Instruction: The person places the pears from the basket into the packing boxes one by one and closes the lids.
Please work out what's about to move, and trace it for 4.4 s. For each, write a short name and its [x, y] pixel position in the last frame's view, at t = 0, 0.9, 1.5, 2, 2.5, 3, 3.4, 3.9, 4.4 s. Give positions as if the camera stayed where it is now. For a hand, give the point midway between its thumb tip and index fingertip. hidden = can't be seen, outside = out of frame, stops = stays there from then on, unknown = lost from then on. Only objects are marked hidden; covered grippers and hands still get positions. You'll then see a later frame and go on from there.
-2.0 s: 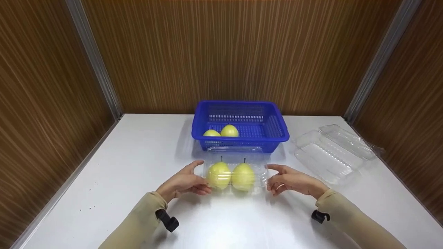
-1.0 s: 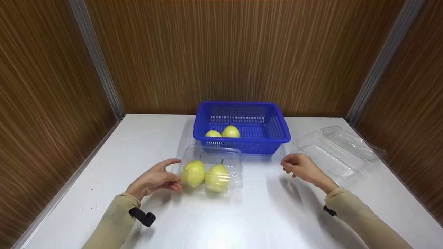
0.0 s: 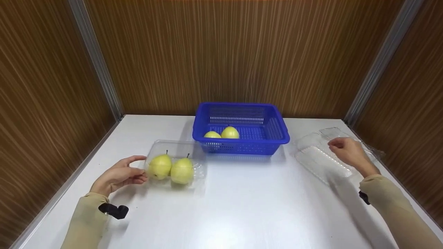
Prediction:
clear plastic clamshell box with two pears: [176, 163] [163, 158] [162, 151] stops
clear plastic clamshell box: [336, 155] [335, 155] [331, 159] [323, 168] [313, 175] [294, 177] [284, 179] [270, 180] [264, 180]
left hand: [149, 164] [136, 159] [136, 153] [136, 152] [134, 148] [135, 144] [150, 138] [180, 132] [200, 128]
right hand: [332, 145] [348, 152] [345, 156] [339, 165] [324, 171] [302, 166] [289, 168] [275, 173] [269, 174]

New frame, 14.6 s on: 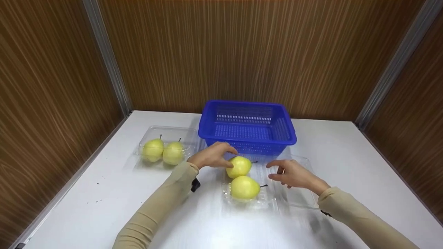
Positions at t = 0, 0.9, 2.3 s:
clear plastic clamshell box: [266, 181] [266, 181] [276, 180]
right hand: [271, 171] [296, 172] [321, 147]

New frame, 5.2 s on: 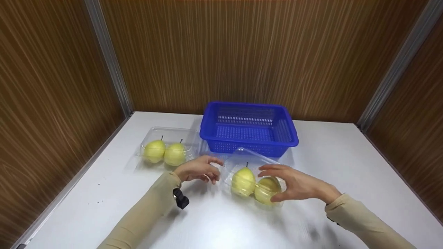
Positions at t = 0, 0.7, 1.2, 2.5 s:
right hand: [269, 187] [285, 181] [283, 185] [284, 185]

